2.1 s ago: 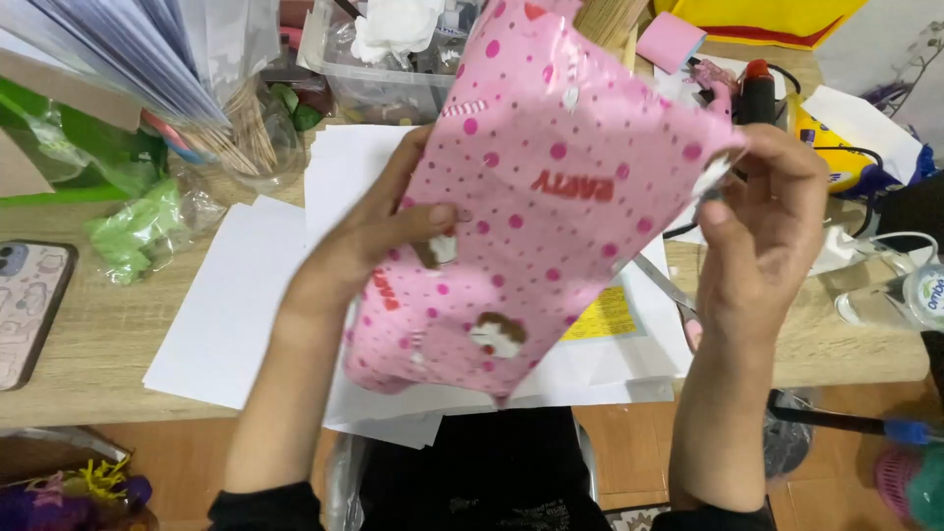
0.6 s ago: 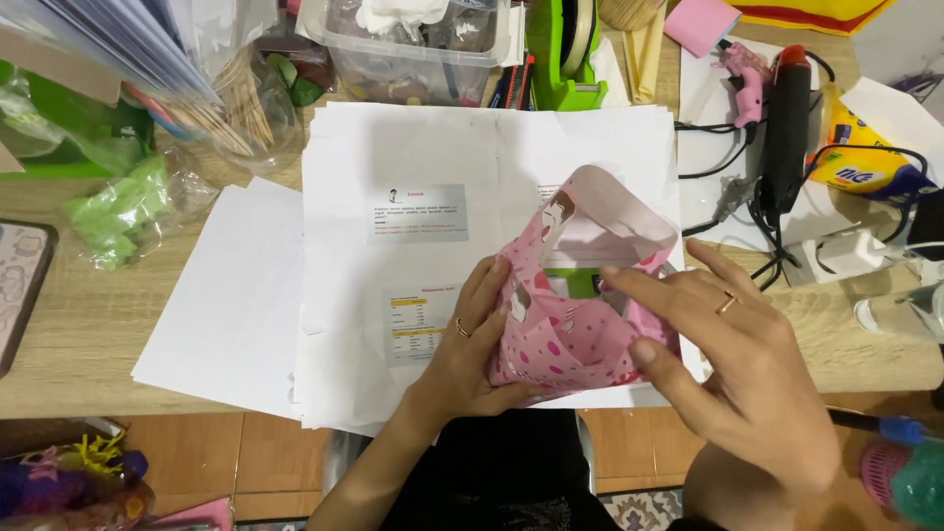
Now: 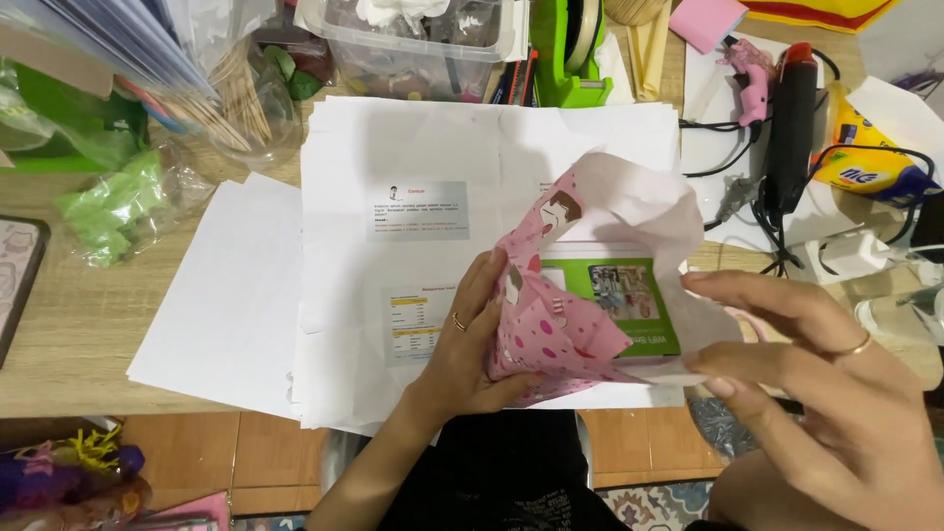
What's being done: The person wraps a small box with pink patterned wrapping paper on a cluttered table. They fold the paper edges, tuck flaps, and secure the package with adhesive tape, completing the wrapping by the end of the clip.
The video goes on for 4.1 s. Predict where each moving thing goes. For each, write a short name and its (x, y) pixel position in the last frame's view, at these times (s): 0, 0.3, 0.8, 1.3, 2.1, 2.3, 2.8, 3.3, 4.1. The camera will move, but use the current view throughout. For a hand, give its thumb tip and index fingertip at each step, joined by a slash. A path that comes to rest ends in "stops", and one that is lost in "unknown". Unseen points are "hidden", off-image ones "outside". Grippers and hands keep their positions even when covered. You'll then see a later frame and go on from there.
box in pink patterned wrapping paper: (590, 302) (586, 304) (618, 329) (631, 323) (632, 344) (628, 342) (577, 292) (559, 282) (569, 299)
left hand: (542, 374)/(509, 290) (547, 379)/(517, 304) (553, 405)/(537, 335) (564, 396)/(551, 330) (582, 408)/(583, 342) (577, 405)/(579, 342) (534, 355)/(492, 261) (534, 345)/(490, 287) (552, 368)/(566, 323)
right hand: (729, 372)/(694, 366) (647, 403)/(645, 326) (860, 287)/(778, 224) (684, 188)/(690, 184) (709, 259)/(600, 270) (635, 265)/(582, 254) outside/(862, 39) (627, 326)/(628, 250) (598, 363)/(591, 331)

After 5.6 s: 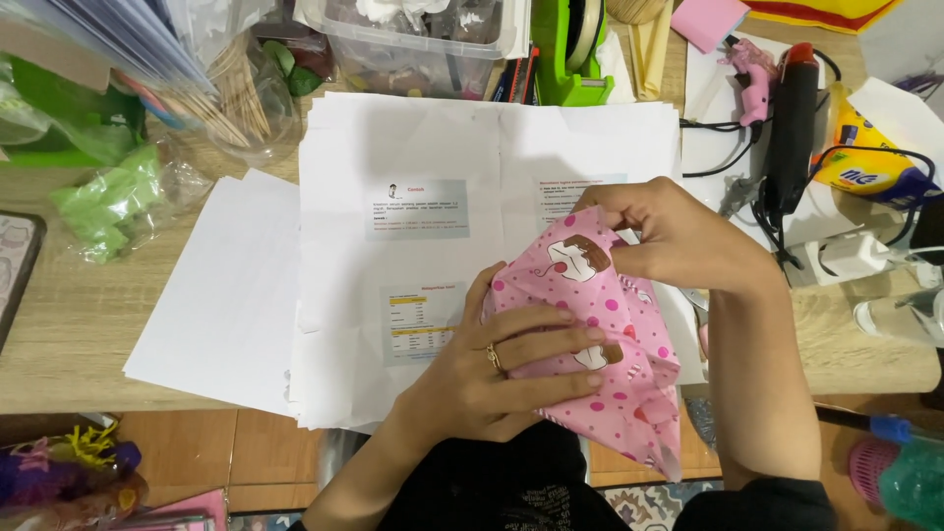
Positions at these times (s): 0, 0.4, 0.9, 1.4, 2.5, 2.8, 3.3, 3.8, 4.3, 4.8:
right hand: (599, 258)/(564, 250) (639, 261)/(614, 236) (642, 262)/(644, 283) (673, 230)/(636, 224) (618, 272)/(601, 275) (588, 259)/(582, 280) (629, 256)/(602, 231) (609, 259)/(596, 253) (594, 250)/(582, 239) (592, 233)/(564, 236)

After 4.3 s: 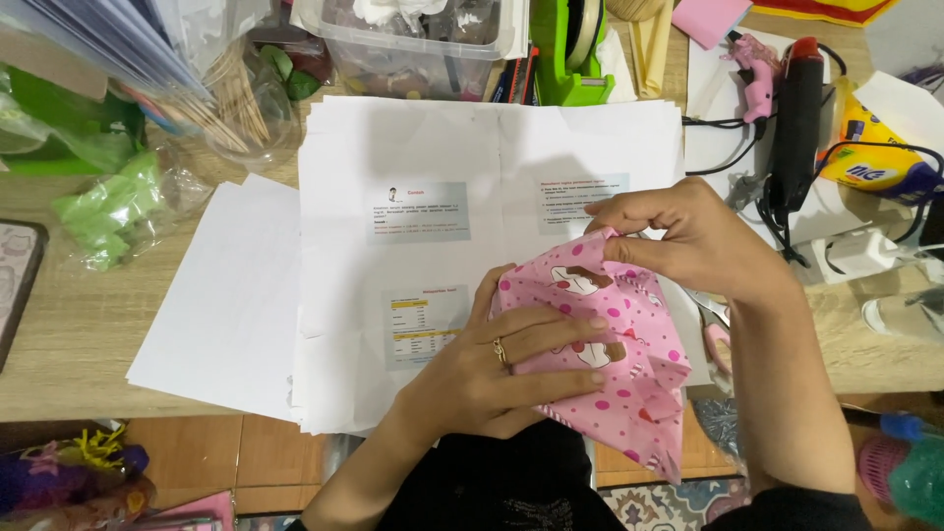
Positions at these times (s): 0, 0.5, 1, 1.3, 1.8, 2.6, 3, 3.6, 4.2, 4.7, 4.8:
box in pink patterned wrapping paper: (593, 336) (596, 338) (597, 328) (596, 332) (586, 326) (594, 329) (574, 340) (570, 351) (566, 349) (570, 358) (571, 358)
left hand: (562, 387)/(599, 380) (568, 389)/(604, 382) (572, 385)/(601, 372) (578, 388)/(603, 380) (570, 387)/(601, 378) (593, 439)/(610, 392) (546, 255)/(555, 222) (549, 273)/(525, 307) (543, 280)/(520, 309) (561, 269)/(573, 281) (560, 269)/(561, 294)
right hand: (598, 251)/(585, 241) (596, 236)/(567, 239) (658, 226)/(649, 238) (565, 255)/(644, 281) (578, 244)/(621, 276) (605, 257)/(624, 262) (588, 259)/(624, 265) (598, 250)/(595, 262) (599, 267)/(614, 249) (594, 275)/(605, 256) (595, 274)/(606, 254)

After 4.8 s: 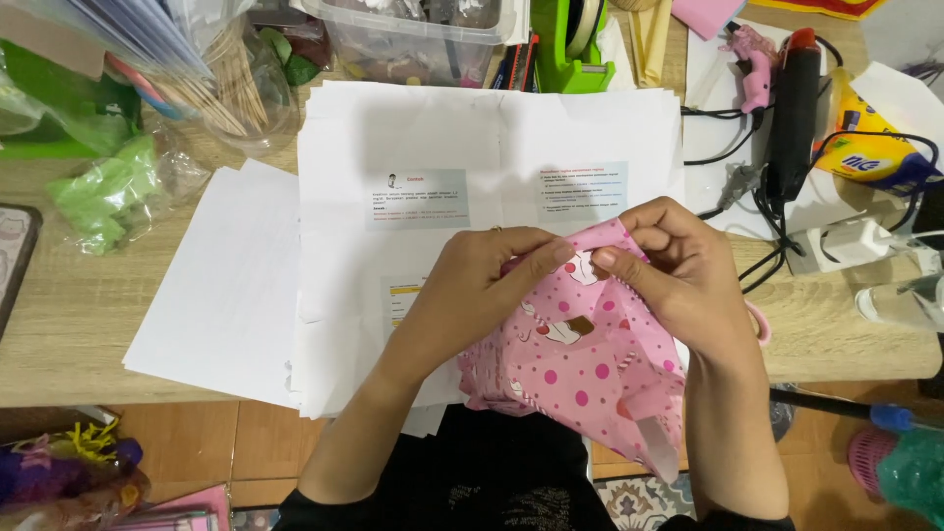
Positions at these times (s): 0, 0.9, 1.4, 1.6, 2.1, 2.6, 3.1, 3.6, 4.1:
box in pink patterned wrapping paper: (575, 339) (572, 329) (571, 326) (565, 311) (570, 305) (576, 299) (573, 298) (571, 303) (566, 290)
left hand: (566, 249)/(565, 277) (541, 256)/(547, 279) (538, 248)/(542, 289) (534, 233)/(485, 273) (532, 228)/(538, 199) (561, 367)/(564, 334) (556, 356)/(589, 345) (558, 363)/(592, 358) (562, 348)/(586, 334)
right hand: (598, 257)/(610, 238) (592, 211)/(599, 259) (602, 237)/(594, 233) (706, 265)/(677, 244) (622, 385)/(618, 352) (613, 362)/(628, 341) (601, 384)/(631, 353) (612, 387)/(629, 374) (640, 398)/(686, 374)

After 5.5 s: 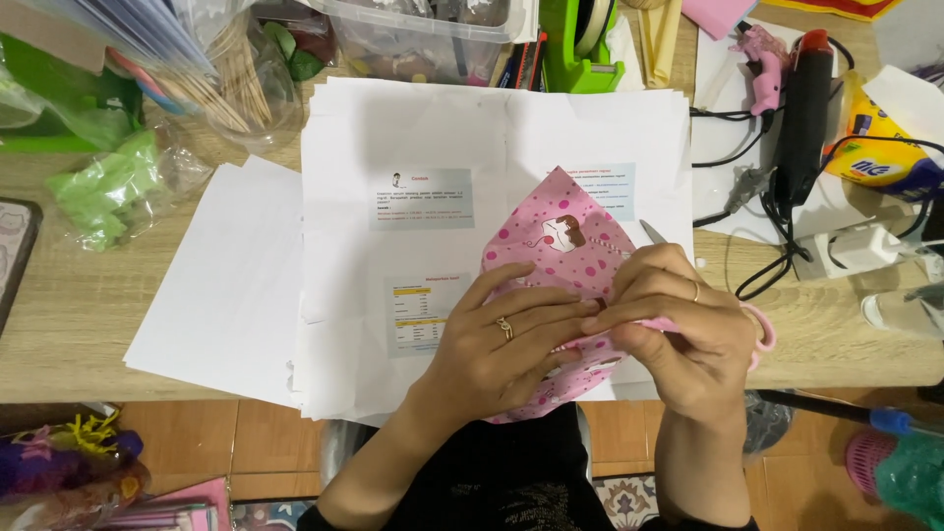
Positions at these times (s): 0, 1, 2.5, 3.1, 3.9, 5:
box in pink patterned wrapping paper: (568, 295) (591, 233) (540, 229) (549, 237) (545, 241) (552, 208)
left hand: (578, 347)/(587, 326) (600, 264)/(602, 279) (514, 295)/(524, 299) (536, 315)/(533, 301) (505, 294)/(499, 300) (545, 268)/(500, 193)
right hand: (614, 331)/(593, 321) (670, 281)/(676, 276) (649, 261)/(617, 278) (617, 303)/(620, 302) (627, 281)/(621, 286) (625, 259)/(630, 258)

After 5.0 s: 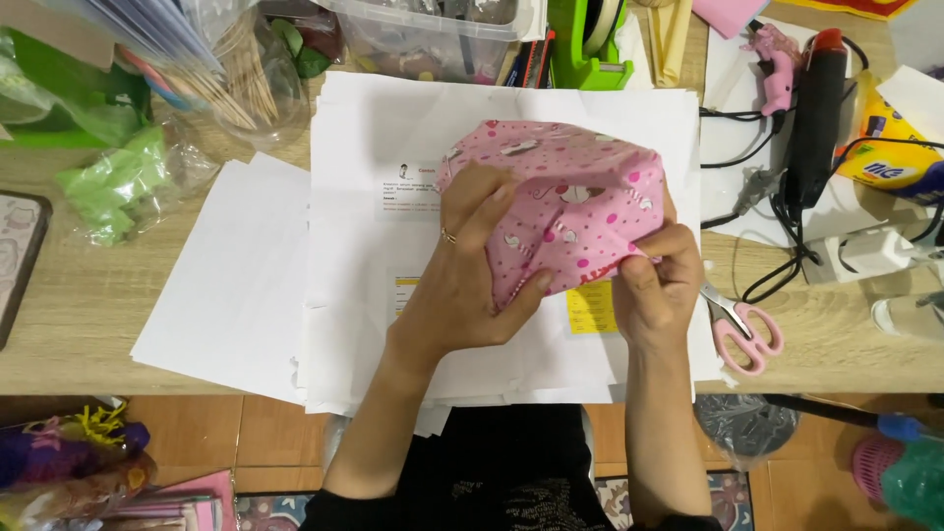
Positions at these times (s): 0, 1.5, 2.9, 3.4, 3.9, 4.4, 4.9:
box in pink patterned wrapping paper: (558, 209) (523, 218) (476, 190) (480, 188) (475, 191) stops
left hand: (550, 270)/(506, 194) (513, 259)/(524, 229) (464, 222)/(447, 201) (488, 228)/(476, 194) (470, 219)/(456, 194) (459, 212)/(449, 192) (449, 204)/(439, 193)
right hand: (631, 261)/(636, 260) (568, 264)/(575, 282) (441, 292)/(473, 214) (486, 259)/(524, 188) (527, 237)/(574, 164) (434, 316)/(449, 236) (461, 307)/(481, 236)

